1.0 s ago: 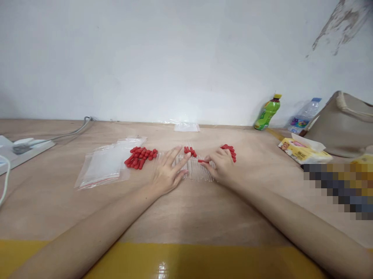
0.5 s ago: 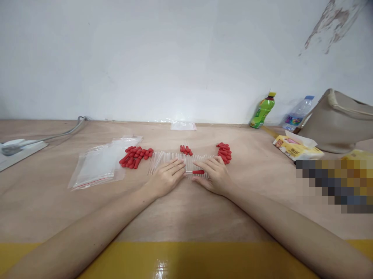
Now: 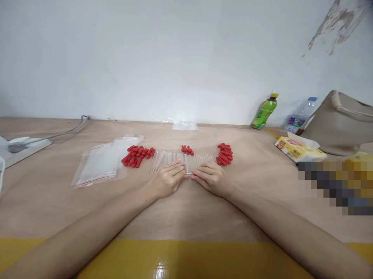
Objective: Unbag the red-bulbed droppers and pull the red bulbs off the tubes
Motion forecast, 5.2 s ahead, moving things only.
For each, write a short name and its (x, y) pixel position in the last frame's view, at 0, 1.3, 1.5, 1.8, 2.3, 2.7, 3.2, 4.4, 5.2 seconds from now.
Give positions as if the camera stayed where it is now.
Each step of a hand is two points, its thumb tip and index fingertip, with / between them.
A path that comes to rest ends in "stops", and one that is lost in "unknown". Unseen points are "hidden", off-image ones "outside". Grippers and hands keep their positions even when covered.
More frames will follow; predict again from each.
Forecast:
red rubber dropper bulb: (195, 176) (229, 147) (227, 147) (227, 147) hidden hidden hidden hidden hidden
clear dropper tube: (186, 175) (189, 164) (190, 165) hidden hidden hidden hidden hidden hidden
red rubber dropper bulb: (191, 152) (191, 152) (191, 152) (191, 152) (191, 152) (192, 151) (201, 149) (199, 177) (240, 143)
clear dropper tube: hidden hidden hidden hidden hidden hidden (192, 143) (190, 176) (181, 154)
left hand: (186, 175)/(187, 174) (185, 169)/(193, 165) (188, 170)/(197, 162) (194, 174)/(196, 160) (179, 168)/(175, 157) (182, 174)/(174, 162) (180, 167)/(182, 154) (189, 177)/(192, 174) (179, 160)/(185, 154)
right hand: (194, 177)/(192, 174) (229, 148)/(228, 147) (233, 146)/(232, 146) (232, 146)/(230, 146) (195, 150)/(198, 155) (192, 150)/(195, 154) (205, 152)/(205, 154) (200, 176)/(196, 174) (237, 145)/(238, 139)

